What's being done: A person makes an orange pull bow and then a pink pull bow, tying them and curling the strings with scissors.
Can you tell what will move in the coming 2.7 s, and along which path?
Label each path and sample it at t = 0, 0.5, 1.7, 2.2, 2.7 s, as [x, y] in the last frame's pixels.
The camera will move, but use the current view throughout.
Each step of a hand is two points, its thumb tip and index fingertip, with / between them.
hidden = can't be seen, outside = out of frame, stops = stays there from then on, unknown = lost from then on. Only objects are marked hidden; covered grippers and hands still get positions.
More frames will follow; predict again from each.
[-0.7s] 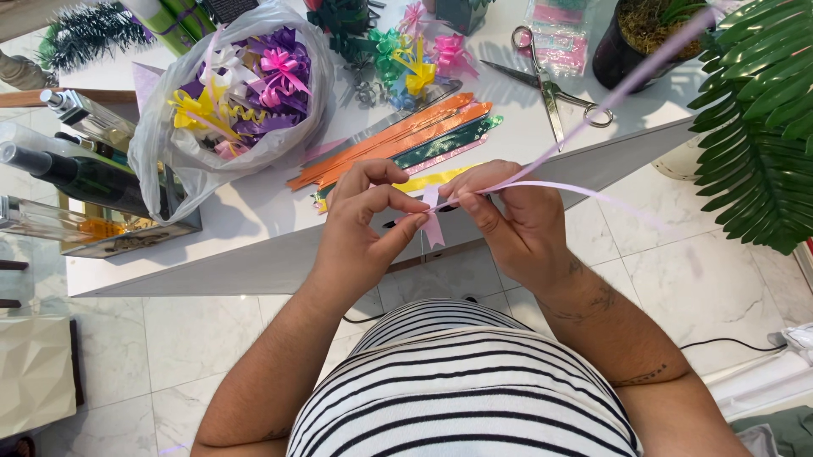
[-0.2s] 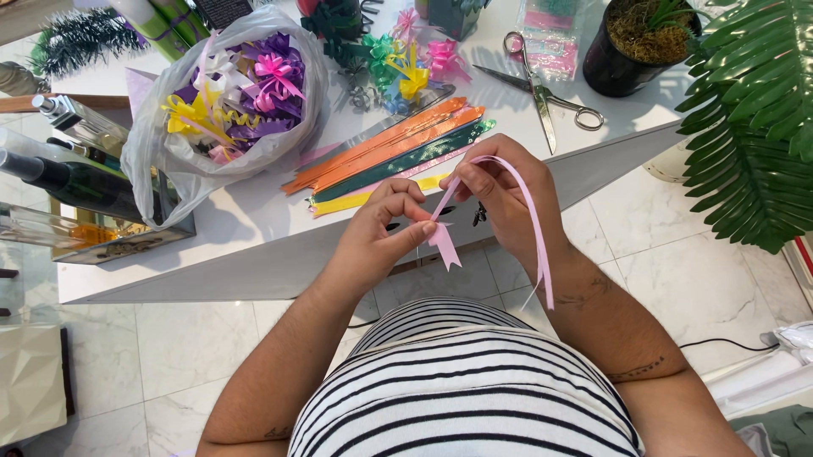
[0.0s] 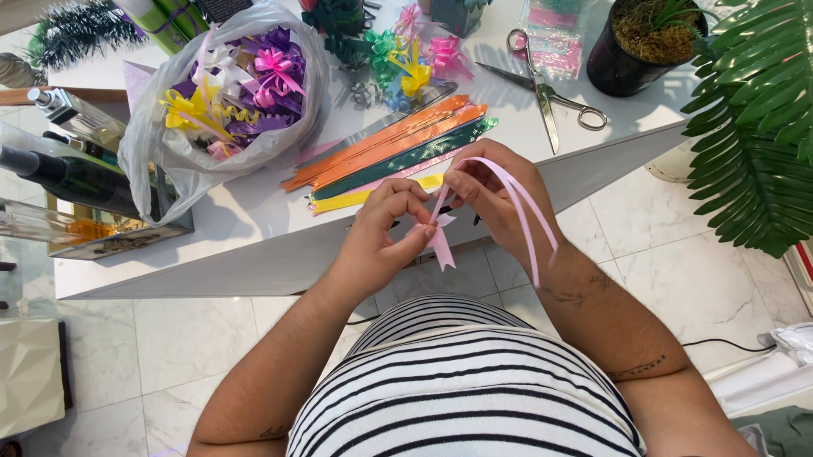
pink pull bow ribbon: [438, 225] [432, 246] [433, 223] [438, 242] [431, 261]
left hand: [434, 229]/[431, 226] [427, 248]/[434, 244] [426, 226]/[432, 221] [432, 244]/[430, 234] [427, 264]/[434, 253]
right hand: [448, 171]/[446, 173] [455, 170]/[454, 164] [439, 221]/[430, 218] [434, 227]/[429, 223] [434, 248]/[430, 248]

